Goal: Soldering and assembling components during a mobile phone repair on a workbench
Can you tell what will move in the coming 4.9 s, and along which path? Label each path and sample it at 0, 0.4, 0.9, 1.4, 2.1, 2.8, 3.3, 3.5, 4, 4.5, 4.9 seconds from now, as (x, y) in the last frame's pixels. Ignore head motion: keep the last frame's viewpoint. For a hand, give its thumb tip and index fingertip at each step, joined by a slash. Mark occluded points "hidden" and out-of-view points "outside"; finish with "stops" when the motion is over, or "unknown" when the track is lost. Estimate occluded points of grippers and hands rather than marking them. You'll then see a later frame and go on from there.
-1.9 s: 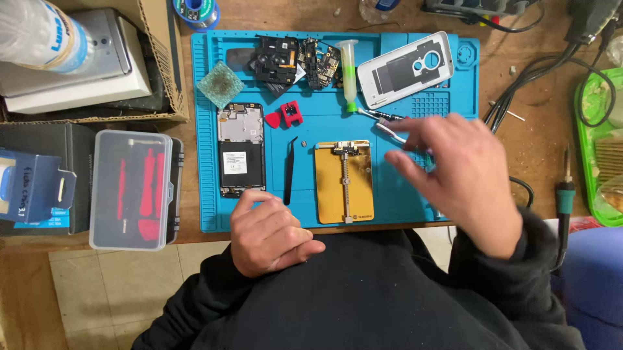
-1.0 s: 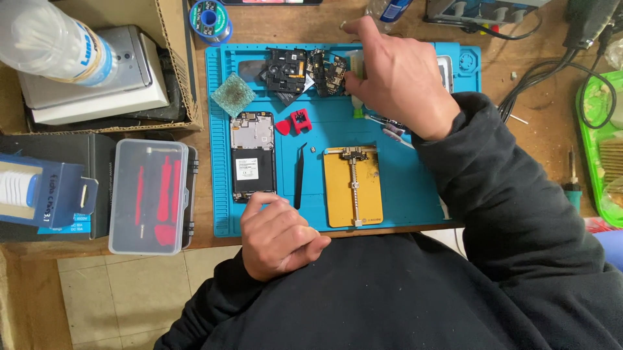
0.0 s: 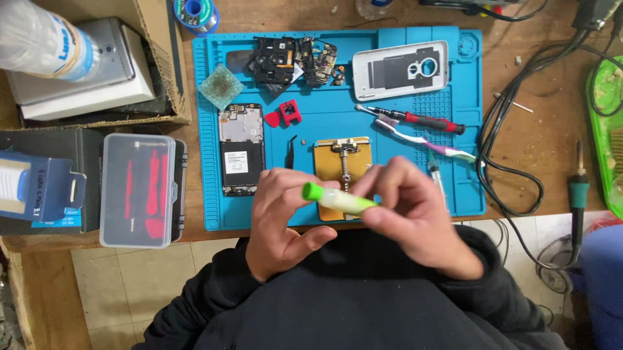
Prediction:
flux syringe with green and red label: (346, 202) (350, 219) (351, 201) (345, 200) (344, 207) (336, 195) (279, 162) (260, 157) (242, 158) (248, 168) (279, 187)
small green cap: (311, 192) (330, 224) (371, 203) (373, 199) (379, 208) (417, 181) (401, 167) (394, 168) stops
left hand: (331, 235)/(328, 189) (349, 236)/(348, 207) (348, 205)/(345, 180) (348, 205)/(344, 190) (359, 222)/(347, 194) (347, 214)/(337, 188) (277, 171)/(264, 154) (258, 171)/(242, 155) (242, 169)/(224, 155) (243, 178)/(228, 163) (283, 197)/(267, 179)
right hand: (367, 212)/(390, 207) (363, 211)/(370, 207) (382, 226)/(390, 192) (371, 211)/(373, 192) (376, 220)/(380, 199) (408, 182)/(427, 175) (394, 170)/(412, 167) (388, 173)/(401, 165) (388, 185)/(401, 170) (455, 150)/(471, 157) (423, 158)/(431, 148)

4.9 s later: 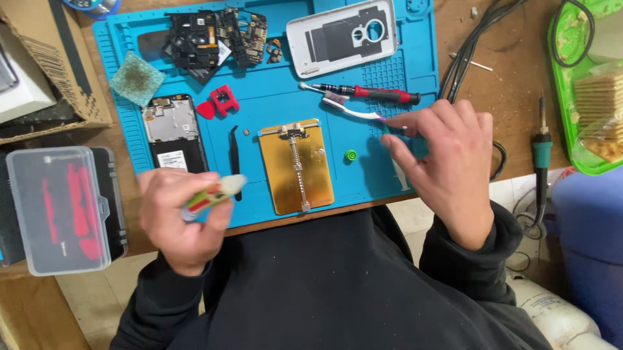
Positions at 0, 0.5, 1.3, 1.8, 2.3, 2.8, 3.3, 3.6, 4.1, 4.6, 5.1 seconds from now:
flux syringe with green and red label: (211, 196) (209, 197) (212, 197) (218, 202) (239, 219) (249, 240) (255, 237) (255, 236) (248, 221) (243, 211) (239, 214)
white cotton swab: (319, 91) (319, 91) (312, 83) (361, 133) (348, 174) (331, 197) (315, 211) (316, 211) (331, 190) (329, 132) (326, 133)
left hand: (227, 201)/(209, 183) (223, 203)/(209, 180) (223, 201)/(211, 182) (225, 207)/(216, 185) (240, 231)/(231, 203) (259, 245)/(254, 211) (264, 246)/(262, 208) (265, 242)/(262, 207) (259, 222)/(255, 201) (252, 214)/(247, 194) (250, 221)/(243, 195)
right hand: (382, 136)/(390, 124) (332, 115)/(339, 100) (312, 69)/(321, 77) (352, 132)/(363, 127) (338, 180)/(343, 174) (322, 199)/(326, 196) (318, 208)/(317, 203) (318, 207)/(317, 203) (324, 193)/(329, 189) (338, 131)/(343, 133) (329, 133)/(334, 133)

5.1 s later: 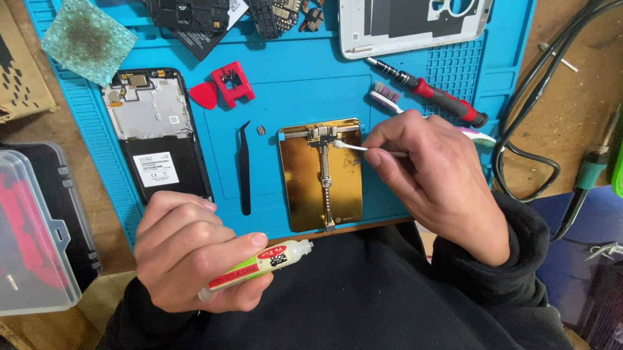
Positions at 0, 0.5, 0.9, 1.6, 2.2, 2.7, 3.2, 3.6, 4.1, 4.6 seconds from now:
white cotton swab: (367, 149) (364, 149) (362, 148) (362, 148) (370, 148) (372, 165) (366, 160) (363, 159) (363, 160) (376, 174)
left hand: (269, 274)/(260, 239) (266, 269)/(257, 236) (267, 268)/(258, 235) (269, 270)/(260, 237) (266, 275)/(258, 236) (261, 273)/(250, 237) (257, 276)/(249, 239) (259, 283)/(250, 241) (260, 282)/(249, 242) (261, 277)/(248, 239)
right hand: (374, 153)/(377, 148) (371, 150)/(376, 146) (366, 148)/(373, 144) (371, 145)/(371, 146) (381, 144)/(380, 149) (378, 166)/(387, 166) (364, 156)/(374, 152) (363, 156)/(376, 155) (370, 162)/(382, 161) (383, 179)/(390, 172)

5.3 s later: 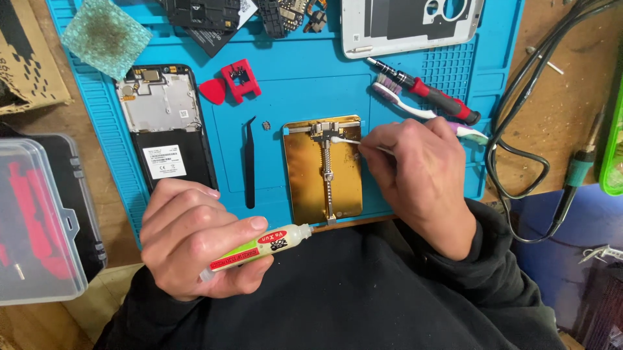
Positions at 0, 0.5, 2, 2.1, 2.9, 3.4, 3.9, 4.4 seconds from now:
flux syringe with green and red label: (256, 250) (256, 249) (261, 251) (261, 251) (262, 250) (260, 249) (262, 242) (269, 233)
white cotton swab: (359, 144) (361, 148) (369, 150) (368, 146) (364, 152) (362, 146) (377, 160) (367, 198)
left hand: (268, 257)/(257, 222) (268, 258)/(257, 222) (272, 259)/(263, 223) (273, 260)/(263, 223) (273, 260)/(264, 224) (272, 258)/(263, 223) (274, 253)/(262, 215) (279, 240)/(263, 208)
right hand: (368, 140)/(372, 144) (374, 139)/(374, 147) (383, 139)/(385, 152) (383, 134)/(381, 148) (369, 150)/(379, 149) (366, 143)/(376, 143) (381, 159)/(391, 160) (378, 202)/(376, 191)

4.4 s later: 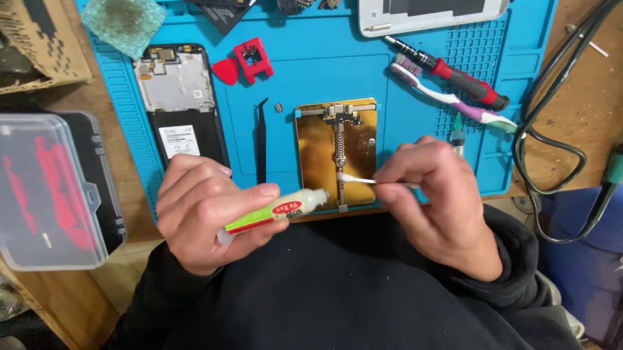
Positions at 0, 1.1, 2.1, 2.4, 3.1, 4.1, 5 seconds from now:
flux syringe with green and red label: (273, 213) (358, 170) (307, 151) (312, 177) (363, 215) (363, 253) (373, 243)
white cotton swab: (375, 182) (484, 320) (476, 108) (463, 111) hidden (486, 198) (447, 229)
purple and white toothbrush: (454, 101) (454, 101) (454, 101) (430, 92) outside (409, 72) (409, 72)
left hand: (283, 220)/(268, 188) (364, 207)/(386, 167) (333, 182)/(326, 132) (364, 207)/(346, 158) (397, 261)/(403, 193) (368, 294)/(408, 248) (377, 282)/(408, 249)
right hand: (386, 186)/(385, 175) (510, 327)/(509, 307) (462, 120)/(475, 98) (452, 114)/(467, 104) unknown

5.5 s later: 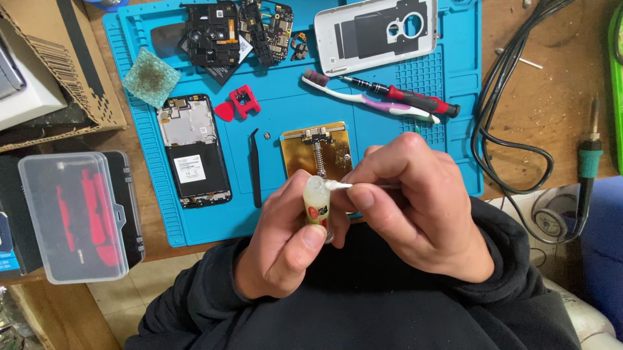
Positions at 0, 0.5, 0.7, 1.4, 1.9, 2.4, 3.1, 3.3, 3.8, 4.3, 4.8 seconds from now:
flux syringe with green and red label: (317, 205) (281, 187) (219, 187) (166, 170) (171, 170) (174, 168) (177, 168) (177, 168) (177, 172) (179, 174) (188, 182)
white cotton swab: (357, 186) (348, 188) (357, 139) (343, 137) (332, 136) (335, 133) (319, 137) (318, 137) (319, 133) (320, 132) (389, 124)
left hand: (321, 228)/(342, 217) (291, 206)/(312, 179) (236, 199)/(249, 174) (188, 176)/(204, 163) (193, 176)/(215, 162) (195, 171)/(213, 161) (198, 169)/(217, 161) (197, 172)/(216, 160) (197, 181)/(218, 164) (199, 183)/(217, 163) (211, 194)/(221, 169)
right hand: (360, 191)/(360, 185) (353, 187)/(350, 187) (361, 141)/(363, 139) (343, 133)/(345, 131) (332, 129)/(341, 134) (338, 125)/(343, 132) (331, 122)/(336, 136) (325, 126)/(337, 139) (330, 119)/(340, 135) (325, 122)/(340, 136) (400, 125)/(414, 132)

